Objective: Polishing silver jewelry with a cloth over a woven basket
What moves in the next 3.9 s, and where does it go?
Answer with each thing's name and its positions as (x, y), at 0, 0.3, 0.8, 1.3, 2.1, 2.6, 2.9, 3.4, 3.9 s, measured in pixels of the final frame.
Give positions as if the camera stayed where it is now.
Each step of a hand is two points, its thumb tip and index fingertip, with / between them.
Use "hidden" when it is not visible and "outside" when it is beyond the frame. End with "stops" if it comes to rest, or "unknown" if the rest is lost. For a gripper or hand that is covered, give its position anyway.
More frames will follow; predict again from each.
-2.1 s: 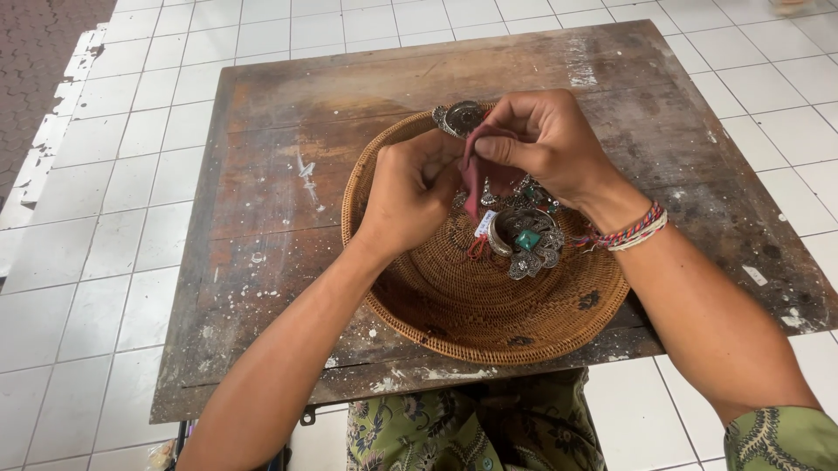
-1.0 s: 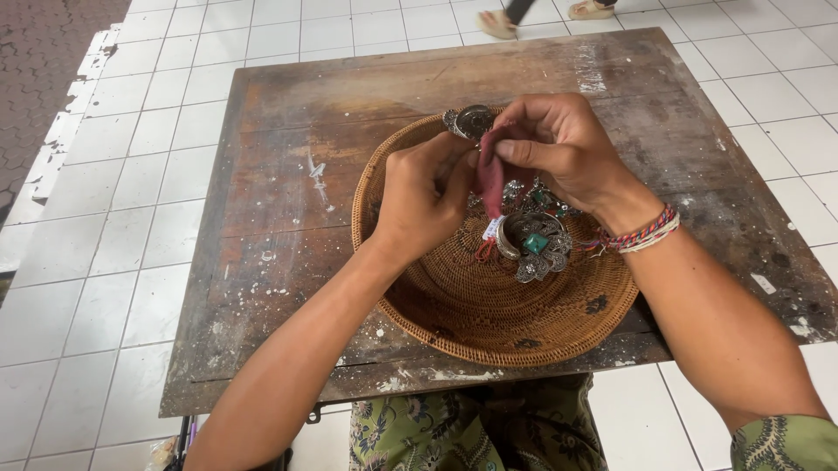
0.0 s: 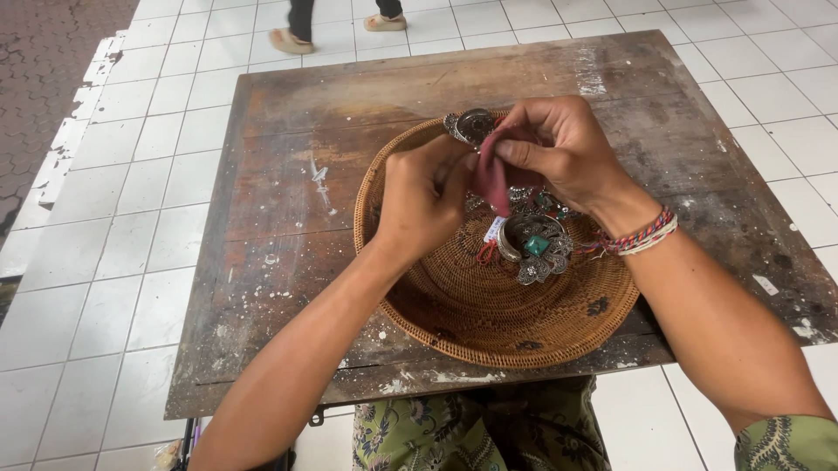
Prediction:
right hand: (481, 154)/(486, 155) (479, 154)/(477, 153) (485, 141)/(495, 143) (485, 153)/(505, 156) (478, 153)/(484, 158) (482, 135)/(491, 144) (477, 157)/(477, 159) (484, 149)/(486, 153) (493, 146)/(491, 139)

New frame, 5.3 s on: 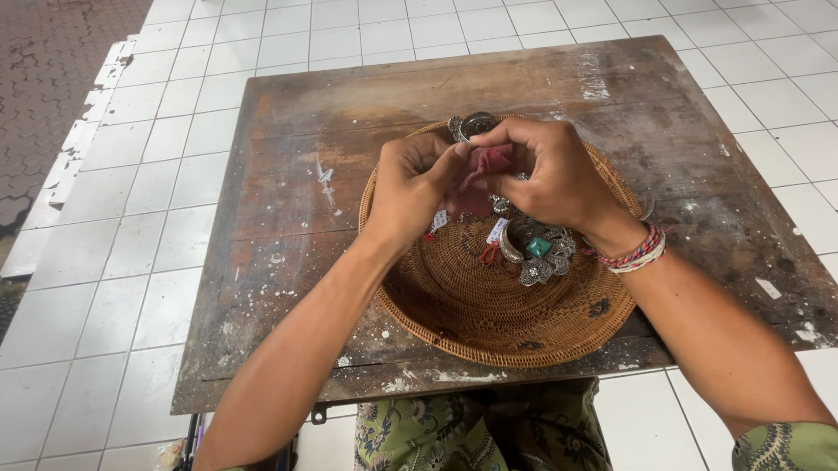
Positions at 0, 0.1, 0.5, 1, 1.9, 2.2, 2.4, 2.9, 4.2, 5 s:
maroon polishing cloth: (482, 174) (481, 173) (481, 170) (506, 151) (498, 164) (497, 168) (494, 162) (498, 168) (499, 161) (500, 157)
silver rose bracelet: hidden hidden (468, 140) (470, 149) (477, 166) (478, 166) (478, 166) (479, 166) (481, 156) (483, 155)
left hand: (468, 151)/(471, 177) (470, 148)/(473, 175) (469, 145)/(476, 164) (461, 149)/(469, 143) (488, 180)/(490, 170) (475, 186)/(485, 174) (481, 188)/(497, 170) (484, 194)/(503, 174) (487, 183)/(501, 170) (499, 191)/(488, 169)
right hand: (470, 185)/(468, 154) (469, 186)/(472, 154) (477, 179)/(472, 142) (503, 143)/(488, 126) (482, 159)/(485, 153) (485, 161)/(489, 157) (490, 155)/(490, 152) (492, 164)/(496, 152) (496, 154)/(497, 149) (491, 152)/(498, 147)

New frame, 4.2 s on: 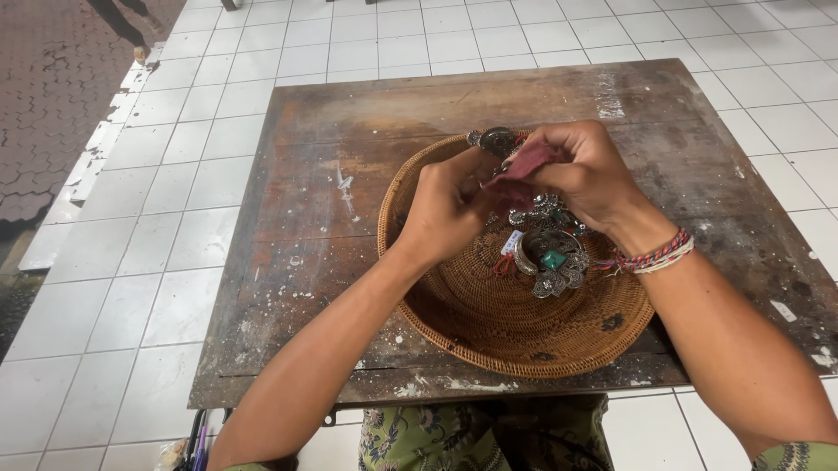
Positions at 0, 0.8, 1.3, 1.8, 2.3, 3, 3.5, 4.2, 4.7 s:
left hand: (508, 193)/(522, 181) (519, 202)/(509, 180) (525, 179)/(517, 183) (508, 180)/(500, 186) (503, 181)/(511, 183) (512, 185)/(525, 177) (510, 184)/(523, 180) (506, 186)/(519, 183) (503, 186)/(513, 183)
right hand: (516, 167)/(516, 161) (512, 164)/(518, 159) (506, 175)/(510, 176) (513, 176)/(508, 182) (513, 171)/(513, 172) stops

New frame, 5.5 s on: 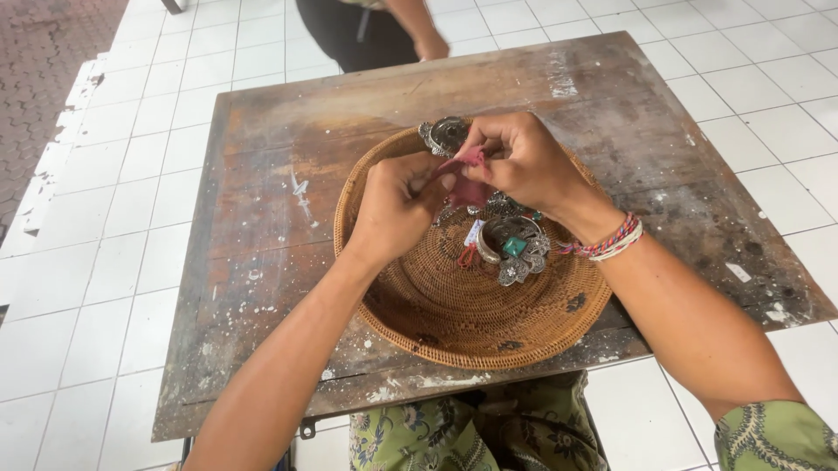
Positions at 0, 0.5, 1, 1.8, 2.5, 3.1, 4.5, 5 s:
left hand: (451, 179)/(459, 177) (454, 179)/(455, 191) (453, 180)/(445, 200) (454, 181)/(452, 196) (459, 180)/(465, 181) (459, 180)/(456, 192) (461, 179)/(457, 186) (457, 171)/(439, 182)

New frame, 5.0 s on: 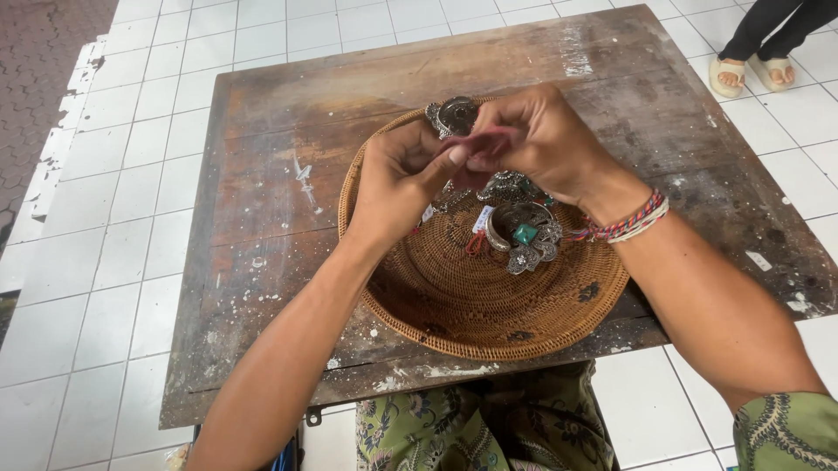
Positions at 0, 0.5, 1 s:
maroon polishing cloth: (481, 152) (484, 147) (489, 112)
left hand: (468, 154)/(449, 166) (467, 150)/(449, 171) (450, 140)/(447, 152)
right hand: (464, 161)/(469, 158) (468, 171)/(467, 149) (482, 108)/(469, 88)

